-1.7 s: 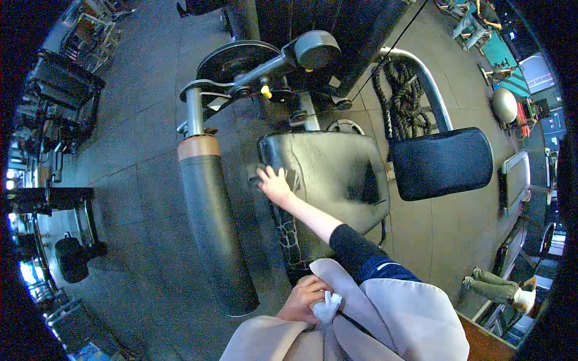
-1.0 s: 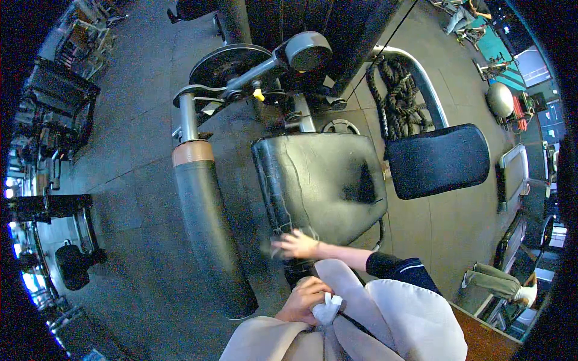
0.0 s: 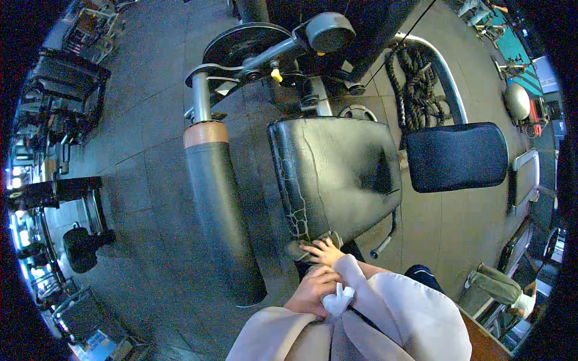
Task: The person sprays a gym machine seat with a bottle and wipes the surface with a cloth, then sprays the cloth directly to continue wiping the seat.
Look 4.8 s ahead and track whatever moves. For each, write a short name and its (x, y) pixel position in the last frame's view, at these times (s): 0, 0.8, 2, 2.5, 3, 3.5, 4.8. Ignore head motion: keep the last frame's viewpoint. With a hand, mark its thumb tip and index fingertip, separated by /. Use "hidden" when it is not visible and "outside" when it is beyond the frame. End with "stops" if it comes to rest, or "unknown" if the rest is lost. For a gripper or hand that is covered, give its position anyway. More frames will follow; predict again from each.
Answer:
clear spray bottle with white nozzle: (336, 302) (354, 301) (328, 279) (341, 265) (361, 261) (373, 245) (357, 260)
dark grey cloth: (310, 246) (306, 162) (309, 183) (330, 232) (313, 159) (335, 217) (335, 228)
left hand: (330, 308)/(341, 289) (354, 302)/(359, 289) (344, 270)/(338, 275) (343, 253)/(344, 256) (372, 253)/(371, 255) (385, 237)/(380, 239) (364, 253)/(361, 257)
right hand: (317, 262)/(310, 259) (312, 176)/(304, 166) (317, 189)/(305, 182) (335, 243)/(326, 241) (320, 167)/(309, 159) (343, 232)/(335, 224) (348, 243)/(338, 239)

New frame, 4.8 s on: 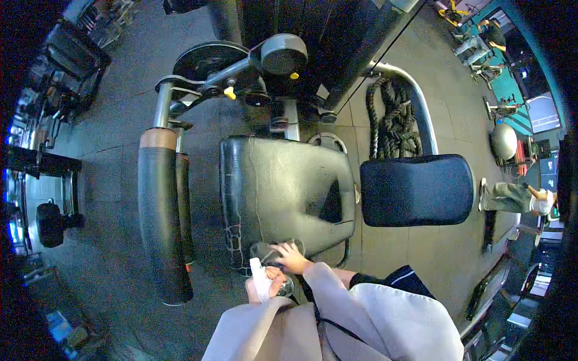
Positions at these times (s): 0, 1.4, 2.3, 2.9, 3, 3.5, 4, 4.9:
clear spray bottle with white nozzle: (269, 282) (266, 290) (255, 313) (198, 328) (196, 324) (200, 280) (190, 247) (172, 258)
dark grey cloth: (271, 250) (282, 264) (251, 230) (255, 262) (254, 258) (241, 173) (242, 182) (240, 149)
left hand: (278, 276)/(275, 280) (282, 287)/(275, 290) (272, 311)/(264, 312) (209, 329)/(208, 327) (207, 326)/(206, 324) (211, 283)/(211, 283) (201, 243)/(201, 244) (186, 263)/(192, 255)
right hand: (283, 267)/(272, 261) (283, 279)/(274, 274) (261, 243)/(245, 233) (257, 278)/(251, 267) (255, 274)/(249, 263) (235, 190)/(234, 172) (235, 200)/(234, 183) (232, 160)/(235, 145)

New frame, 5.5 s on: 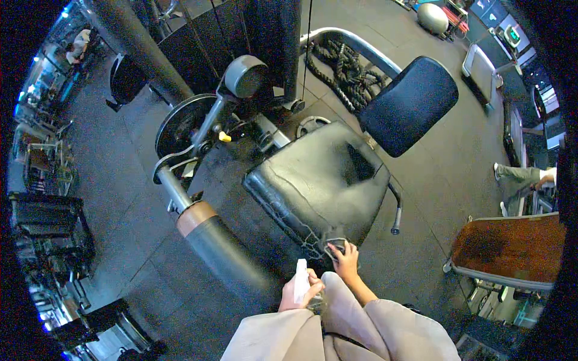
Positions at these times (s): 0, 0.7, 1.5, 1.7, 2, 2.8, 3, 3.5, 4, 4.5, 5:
clear spray bottle with white nozzle: (304, 286) (305, 286) (306, 281) (306, 283) (309, 281) (312, 283) (311, 284) (323, 282) (323, 287) (322, 289) (333, 290)
dark grey cloth: (336, 244) (270, 187) (285, 197) (263, 172) (294, 207) (257, 189) (255, 189) (334, 262) (258, 181) (320, 235) (292, 216)
left hand: (320, 285)/(316, 278) (320, 281)/(313, 275) (321, 276)/(314, 273) (320, 277)/(313, 274) (324, 276)/(315, 274) (326, 277)/(316, 274) (327, 277)/(315, 275) (337, 279)/(327, 276) (336, 282)/(327, 281) (334, 284)/(326, 281) (345, 285)/(337, 283)
right hand: (335, 260)/(330, 245) (276, 201)/(265, 188) (288, 212)/(277, 201) (262, 188)/(256, 170) (296, 224)/(288, 208) (254, 200)/(243, 192) (250, 198)/(242, 191) (338, 278)/(333, 273) (257, 196)/(245, 180) (316, 249)/(309, 237) (291, 226)/(279, 214)

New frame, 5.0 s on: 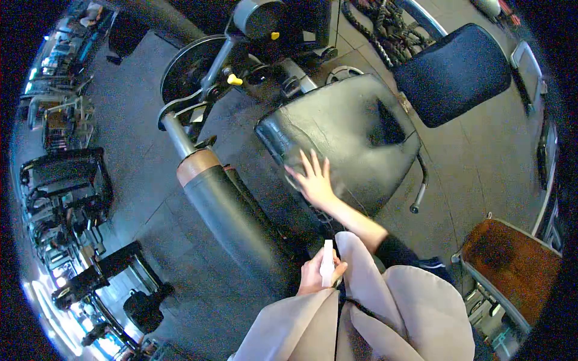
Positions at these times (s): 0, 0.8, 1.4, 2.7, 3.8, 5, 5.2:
clear spray bottle with white nozzle: (329, 267) (345, 311) outside (435, 269) (447, 185) (432, 201) (428, 200)
dark grey cloth: (303, 172) (321, 208) (392, 238) (452, 179) (331, 82) (328, 149) (299, 95)
left hand: (343, 265)/(335, 261) (354, 305)/(347, 303) outside (442, 254)/(434, 256) (450, 170)/(440, 178) (426, 198)/(421, 209) (423, 201)/(418, 210)
right hand: (301, 183)/(288, 169) (322, 225)/(310, 214) (391, 246)/(384, 240) (454, 183)/(444, 180) (342, 82)/(326, 62) (333, 139)/(327, 151) (308, 100)/(287, 92)

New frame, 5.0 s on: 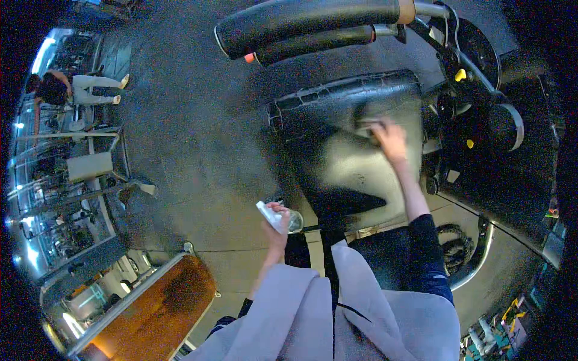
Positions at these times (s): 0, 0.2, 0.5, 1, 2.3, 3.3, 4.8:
dark grey cloth: (373, 125) (426, 124) (361, 129) (339, 140) (366, 114) (346, 145) (426, 124)
left hand: (288, 212)/(276, 203) (280, 211)/(271, 203) (278, 216)/(273, 207) (285, 212)/(280, 206) (282, 209)/(267, 194) stops
right hand: (380, 134)/(372, 122) (418, 130)/(433, 114) (353, 151)/(365, 128) (343, 150)/(328, 146) (372, 120)/(373, 109) (349, 155)/(340, 148) (422, 137)/(432, 119)

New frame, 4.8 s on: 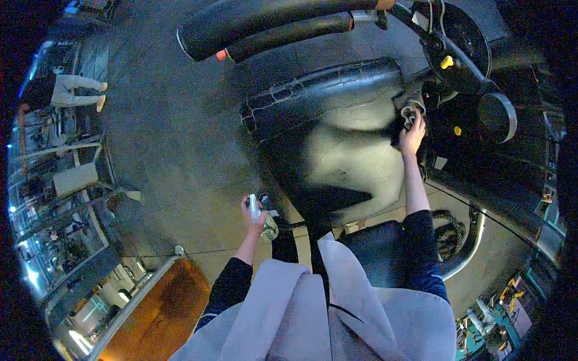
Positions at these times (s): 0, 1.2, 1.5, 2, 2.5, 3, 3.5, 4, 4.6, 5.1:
dark grey cloth: (410, 115) (408, 113) (348, 131) (308, 171) (405, 127) (287, 180) (405, 122) (330, 138) (353, 139) (376, 135)
left hand: (264, 210)/(248, 196) (266, 209)/(247, 195) (265, 210)/(248, 196) (265, 207)/(249, 195) (266, 210)/(248, 196) (265, 210)/(259, 205) (265, 211)/(260, 206) (266, 211)/(261, 206) (265, 211)/(255, 202) (265, 211)/(260, 206)
right hand: (406, 129)/(416, 109) (401, 130)/(414, 112) (344, 154)/(356, 135) (319, 178)/(307, 176) (392, 142)/(411, 127) (290, 192)/(279, 184) (401, 142)/(409, 123) (328, 161)/(338, 137) (369, 151)/(358, 140) (364, 154)/(383, 137)

